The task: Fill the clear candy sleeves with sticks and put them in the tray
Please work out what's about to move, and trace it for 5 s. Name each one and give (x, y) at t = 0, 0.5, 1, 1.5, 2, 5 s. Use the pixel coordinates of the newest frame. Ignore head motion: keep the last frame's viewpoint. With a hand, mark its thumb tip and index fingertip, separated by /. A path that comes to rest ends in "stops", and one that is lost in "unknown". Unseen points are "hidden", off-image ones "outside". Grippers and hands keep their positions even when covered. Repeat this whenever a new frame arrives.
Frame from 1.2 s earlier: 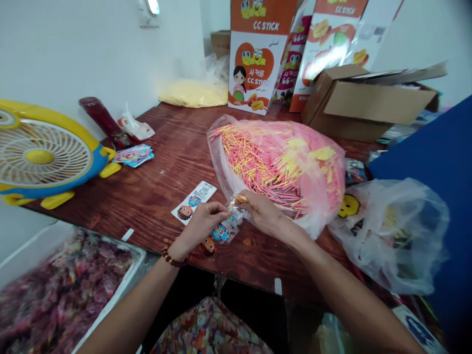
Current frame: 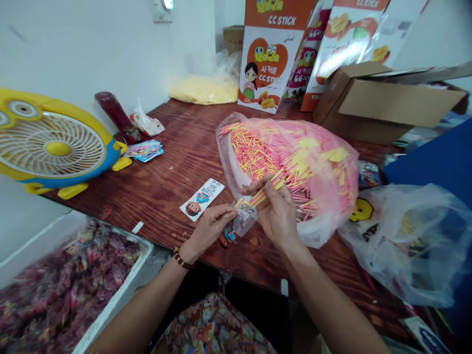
clear cartoon candy sleeve: (234, 224) (231, 222) (232, 217) (230, 215) (235, 218) (233, 228)
bunch of yellow and pink candy sticks: (265, 191) (244, 201) (238, 206) (235, 204) (242, 205) (241, 214)
left hand: (236, 213)/(236, 223) (237, 208)/(239, 211) (233, 204)/(236, 205) (231, 198)/(234, 203) (235, 214)/(235, 201) (201, 179)/(202, 181)
right hand: (267, 181)/(261, 181) (246, 195)/(240, 185) (248, 206)/(248, 206) (249, 201)/(250, 206) (284, 189)/(281, 191) (289, 180)/(288, 184)

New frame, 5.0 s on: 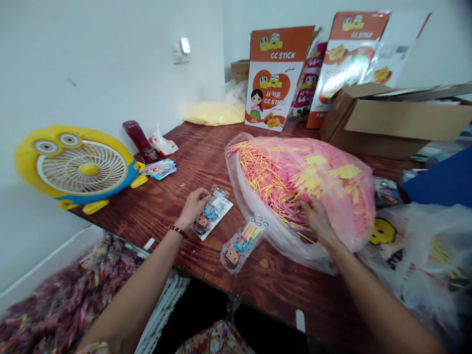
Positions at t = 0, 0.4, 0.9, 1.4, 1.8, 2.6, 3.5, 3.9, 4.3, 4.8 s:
clear cartoon candy sleeve: (209, 211) (225, 224) (229, 235) (235, 240) (234, 238) (227, 230) (234, 227) (234, 230) (233, 236) (236, 243)
bunch of pink candy sticks: (305, 201) (253, 197) (261, 198) (269, 201) (253, 210) (235, 217) (239, 214) (239, 216) (238, 222) (240, 234)
left hand: (211, 196)/(211, 198) (239, 206)/(235, 210) (241, 215)/(238, 225) (242, 217)/(241, 227) (241, 214)/(242, 220) (234, 204)/(236, 205) (242, 227)/(241, 223) (243, 227)/(239, 227) (242, 230)/(239, 230) (236, 242)/(236, 233)
right hand: (299, 197)/(298, 201) (249, 201)/(252, 205) (255, 201)/(258, 205) (267, 194)/(264, 194) (255, 202)/(248, 191) (237, 206)/(227, 196) (249, 208)/(253, 212) (249, 208)/(252, 210) (248, 216)/(248, 220) (255, 227)/(255, 231)

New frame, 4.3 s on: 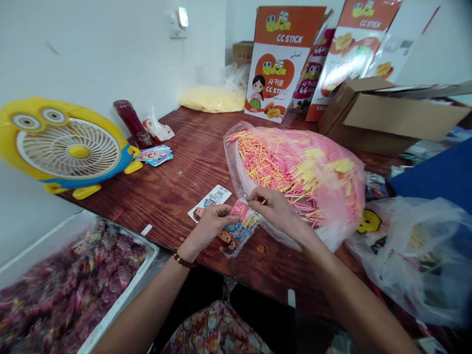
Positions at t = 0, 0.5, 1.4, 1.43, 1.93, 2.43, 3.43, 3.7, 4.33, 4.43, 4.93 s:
clear cartoon candy sleeve: (234, 223) (235, 230) (239, 232) (238, 233) stops
bunch of pink candy sticks: (239, 210) (239, 222) stops
left hand: (244, 217)/(240, 218) (236, 229)/(235, 220) (232, 229)/(233, 212) (231, 227)/(231, 211) (216, 192)/(208, 186) (217, 194)/(213, 190) (213, 188)/(210, 189) (211, 186)/(210, 187) (210, 184)/(210, 183) (210, 184)/(209, 184) (209, 180)/(207, 180)
right hand: (250, 204)/(250, 208) (255, 215)/(254, 219) (307, 190)/(304, 190) (306, 190)/(304, 190) (303, 189)/(298, 186) (306, 188)/(299, 189) (299, 193)/(296, 196) (303, 190)/(299, 197) (289, 211)/(288, 205) (288, 212)/(286, 205) (302, 197)/(301, 199)

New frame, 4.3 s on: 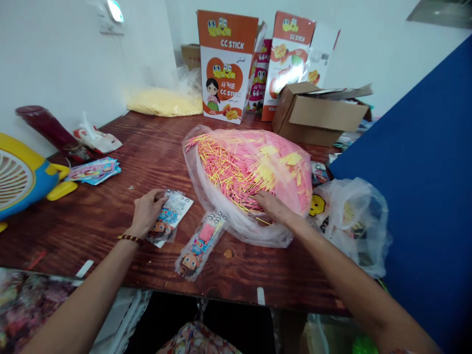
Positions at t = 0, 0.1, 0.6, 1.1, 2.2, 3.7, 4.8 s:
clear cartoon candy sleeve: (166, 216) (165, 216) (159, 213) (183, 231) (188, 252) (184, 240) (199, 245)
bunch of mostly pink candy sticks: hidden hidden (264, 197) (252, 195) (220, 201) (188, 224) (205, 232)
left hand: (167, 197)/(167, 195) (167, 197)/(166, 196) (161, 193)/(159, 193) (195, 208)/(191, 211) (200, 225)/(197, 238) (183, 215)/(187, 222) (194, 229)/(194, 217)
right hand: (252, 208)/(251, 203) (251, 210)/(249, 203) (259, 194)/(260, 195) (246, 193)/(245, 192) (218, 197)/(215, 194) (204, 215)/(208, 221) (258, 189)/(255, 187)

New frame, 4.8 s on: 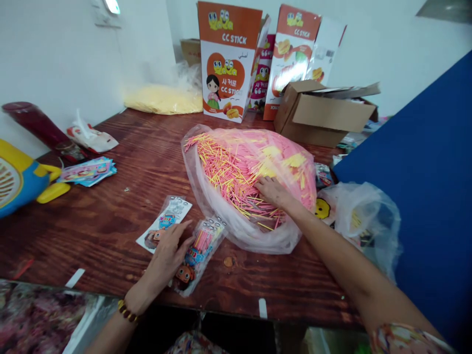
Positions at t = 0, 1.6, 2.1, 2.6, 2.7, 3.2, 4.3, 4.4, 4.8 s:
clear cartoon candy sleeve: (165, 221) (166, 221) (159, 219) (152, 218) (154, 220) (162, 232) (186, 265) (186, 264) (178, 268)
bunch of pink candy sticks: hidden hidden hidden (260, 189) (262, 187) (265, 187) (230, 206) (226, 209) (207, 224)
left hand: (192, 237)/(192, 223) (165, 204)/(165, 206) (160, 201)/(161, 202) (155, 199)/(154, 199) (156, 201)/(155, 199) (176, 209)/(170, 210) (198, 236)/(201, 245) (198, 235)/(201, 244) (197, 232)/(201, 237)
right hand: (259, 192)/(257, 190) (259, 183)/(258, 186) (256, 190)/(253, 188) (257, 187)/(255, 190) (257, 187)/(256, 190) (258, 183)/(257, 185) (229, 198)/(229, 195) (225, 200)/(225, 198) (208, 216)/(199, 214)

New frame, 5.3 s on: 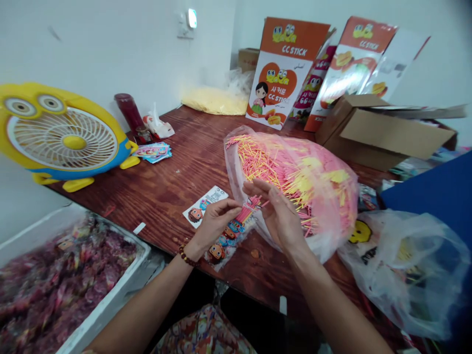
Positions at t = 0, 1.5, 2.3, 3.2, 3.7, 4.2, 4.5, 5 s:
clear cartoon candy sleeve: (236, 225) (229, 218) (226, 222) (225, 228) (229, 238) stops
bunch of pink candy sticks: (247, 209) (235, 206) (231, 210) (232, 218) (235, 227) stops
large plastic bag of candy sticks: (293, 190) (293, 190) (293, 190) (293, 190) (293, 190) (284, 183) stops
left hand: (242, 210)/(242, 211) (237, 216)/(232, 215) (235, 223)/(233, 218) (232, 229)/(228, 228) (227, 239)/(228, 219) (224, 234)/(225, 216) stops
right hand: (273, 187)/(256, 182) (246, 201)/(251, 206) (240, 206)/(250, 213) (242, 207)/(252, 216) (250, 216)/(251, 217) (320, 220)/(318, 221) (315, 221)/(310, 217) (313, 215)/(309, 214)

